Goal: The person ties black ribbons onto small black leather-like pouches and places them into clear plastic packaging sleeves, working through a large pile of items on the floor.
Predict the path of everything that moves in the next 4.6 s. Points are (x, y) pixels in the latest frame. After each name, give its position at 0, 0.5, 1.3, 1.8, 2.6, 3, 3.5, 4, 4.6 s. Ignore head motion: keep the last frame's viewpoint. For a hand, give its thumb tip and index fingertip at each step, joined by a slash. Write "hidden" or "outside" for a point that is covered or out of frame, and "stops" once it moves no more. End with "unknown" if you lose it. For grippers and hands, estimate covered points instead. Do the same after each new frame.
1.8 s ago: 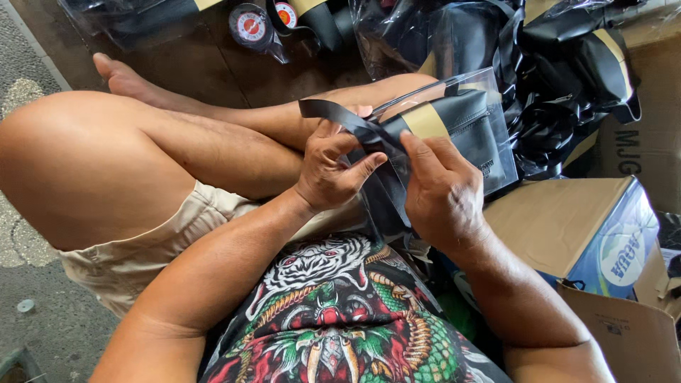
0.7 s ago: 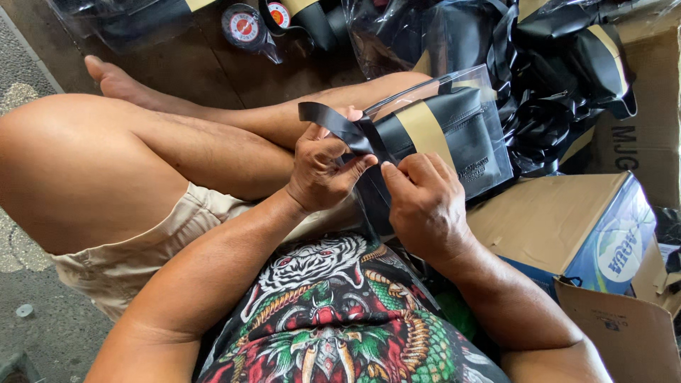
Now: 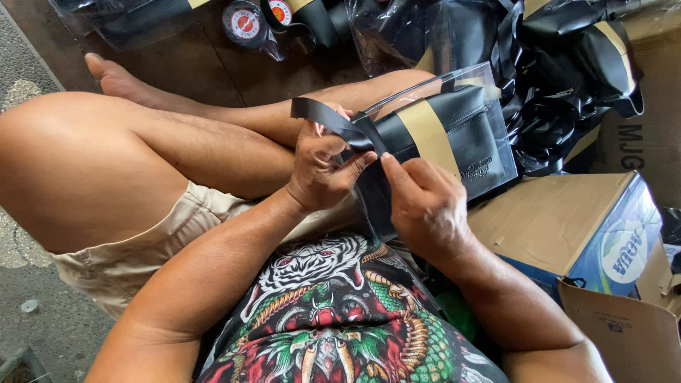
clear plastic box containing black pouch with gold band: (436, 143) (435, 145) (455, 144) (462, 148) (440, 143) (440, 143) (438, 143) (430, 150) (420, 153)
black satin ribbon: (359, 135) (355, 132) (403, 119) (393, 109) (351, 140) (355, 140) (364, 143) (367, 136) (373, 133)
left hand: (373, 152)/(356, 151) (366, 148)/(351, 145) (395, 150)/(412, 136) (400, 138)/(410, 121) (361, 158)/(314, 89) (367, 164)/(325, 98) (375, 168)/(347, 108) (384, 165)/(358, 104) (398, 167)/(379, 105)
right hand: (398, 170)/(384, 162) (391, 181)/(372, 163) (380, 190)/(380, 196) (380, 186)/(377, 181) (381, 186)/(371, 172) (391, 186)/(376, 171) (404, 190)/(385, 170) (435, 137)/(409, 115) (436, 88)/(401, 74)

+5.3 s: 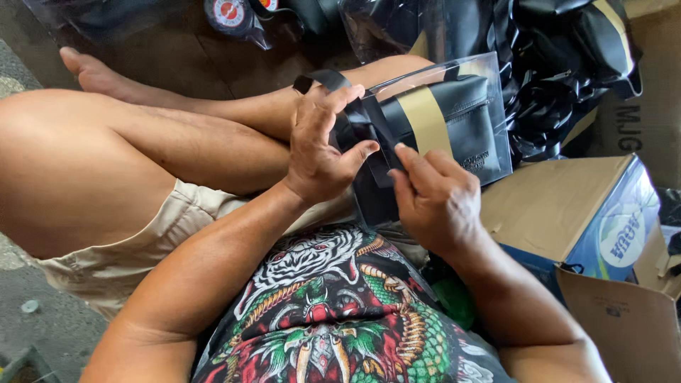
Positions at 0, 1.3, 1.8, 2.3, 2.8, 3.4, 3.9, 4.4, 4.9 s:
clear plastic box containing black pouch with gold band: (428, 133) (437, 130) (444, 136) (442, 137) (444, 133) (463, 135) (459, 139) (460, 139) (467, 139)
black satin ribbon: (375, 126) (377, 161) (388, 168) (385, 161) (387, 159) (407, 165) (404, 176) (404, 170) (426, 181)
left hand: (382, 143)/(358, 91) (379, 168)/(367, 162) (391, 178)/(396, 171) (378, 177)/(398, 187) (381, 170)/(399, 186) (411, 181)/(400, 178) (407, 171)/(405, 170) (411, 167)/(416, 164) (423, 176)/(428, 166)
right hand: (399, 168)/(395, 150) (392, 177)/(383, 168) (403, 183)/(391, 176) (402, 183)/(391, 174) (400, 180)/(390, 171) (427, 183)/(412, 174) (416, 192)/(410, 177) (412, 194)/(402, 183) (434, 206)/(431, 186)

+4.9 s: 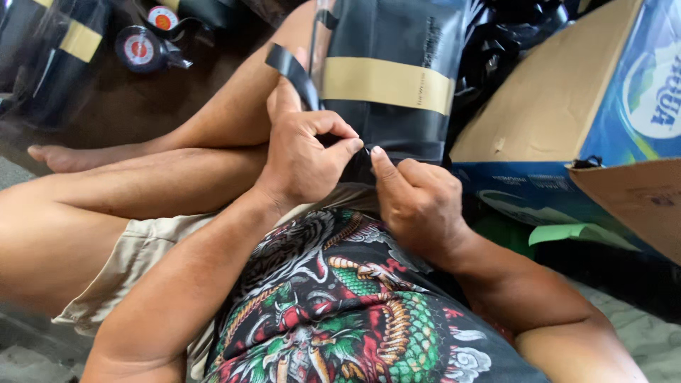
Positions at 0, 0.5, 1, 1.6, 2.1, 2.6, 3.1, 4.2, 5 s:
clear plastic box containing black pouch with gold band: (388, 81) (374, 60) (339, 46) (338, 44) (340, 47) (337, 47) (326, 36) outside (364, 21)
black satin ribbon: (365, 147) (367, 129) (345, 117) (344, 113) (347, 115) (344, 118) (332, 122) (289, 75) (319, 120)
left hand: (361, 142)/(358, 130) (363, 117)/(357, 109) (332, 108)/(327, 100) (332, 103)/(326, 96) (337, 109)/(327, 97) (333, 104)/(320, 94) (318, 96)/(303, 91) (234, 50)/(202, 57) (243, 126)/(211, 119)
right hand: (384, 171)/(374, 150) (375, 159)/(371, 133) (364, 165)/(348, 130) (363, 167)/(344, 130) (361, 166)/(344, 131) (348, 175)/(343, 142) (351, 181)/(351, 178) (336, 151)/(329, 111) (357, 115)/(356, 96)

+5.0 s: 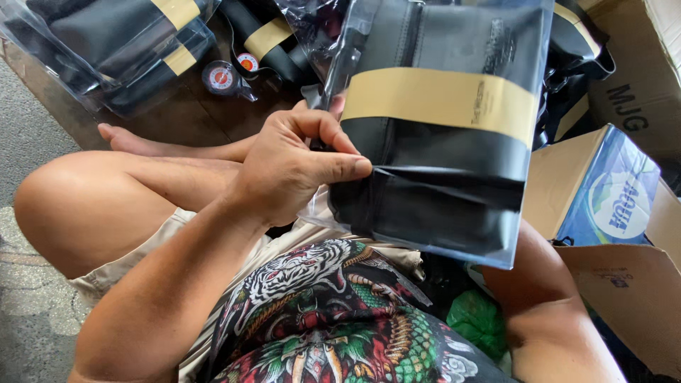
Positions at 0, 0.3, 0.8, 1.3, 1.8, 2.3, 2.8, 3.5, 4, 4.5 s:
clear plastic box containing black pouch with gold band: (431, 117) (430, 125) (426, 138) (382, 117) (243, 59) (244, 17) (392, 94) (379, 120) stops
black satin ribbon: (379, 172) (372, 180) (365, 192) (305, 161) (339, 131) (292, 124) (393, 162) (382, 168) stops
left hand: (368, 166)/(351, 157) (361, 174)/(343, 169) (354, 185)/(339, 174) (286, 154)/(272, 146) (150, 90)/(148, 104) (196, 60)/(177, 72) (375, 144)/(367, 152) (375, 170)/(365, 171) (376, 176)/(369, 171) (378, 172)/(369, 162)
right hand: (390, 175)/(392, 161) (388, 177)/(392, 167) (379, 130)/(385, 126) (403, 100)/(411, 106) (417, 107)/(410, 99) (425, 184)/(409, 163) (399, 190)/(415, 169) (402, 169)/(393, 164) (386, 172)/(379, 163) (386, 159)/(382, 167)

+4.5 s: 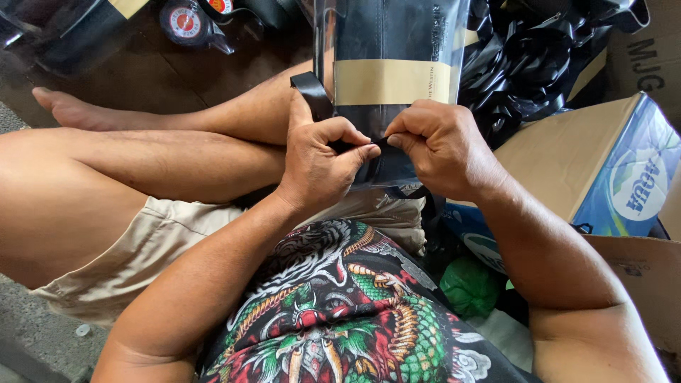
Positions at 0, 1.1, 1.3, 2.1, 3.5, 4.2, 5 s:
clear plastic box containing black pouch with gold band: (388, 83) (385, 87) (386, 84) (394, 92) (389, 96) stops
black satin ribbon: (380, 141) (381, 143) (379, 142) (386, 145) (382, 150) (383, 152) (380, 157)
left hand: (379, 146)/(370, 135) (381, 142)/(366, 141) (377, 140)/(363, 141) (378, 138)/(373, 145) (380, 150)/(371, 156) (378, 146)/(368, 150) (378, 145)/(365, 152)
right hand: (390, 131)/(384, 141) (392, 133)/(385, 150) (393, 138)/(389, 151) (398, 182)/(388, 147) (385, 195)/(378, 165) (374, 197)/(380, 165) (380, 199)/(372, 195)

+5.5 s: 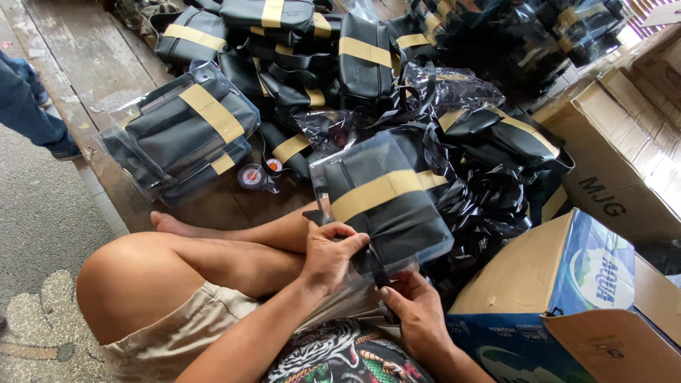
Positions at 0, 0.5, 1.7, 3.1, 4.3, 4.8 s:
clear plastic box containing black pouch with gold band: (380, 204) (373, 170) (402, 237) (397, 226) (390, 231) (391, 231)
black satin ribbon: (373, 253) (345, 237) (347, 275) (353, 265) (369, 262) (366, 262)
left hand: (368, 233)/(357, 239) (333, 211)/(323, 214) (332, 272)/(322, 260) (344, 257)/(334, 252) (362, 268)/(357, 264) (363, 268)/(359, 265)
right hand: (380, 290)/(384, 277) (382, 282)/(384, 277) (406, 172)/(409, 174) (422, 115)/(409, 109) (395, 130)/(396, 104) (423, 108)/(413, 102)

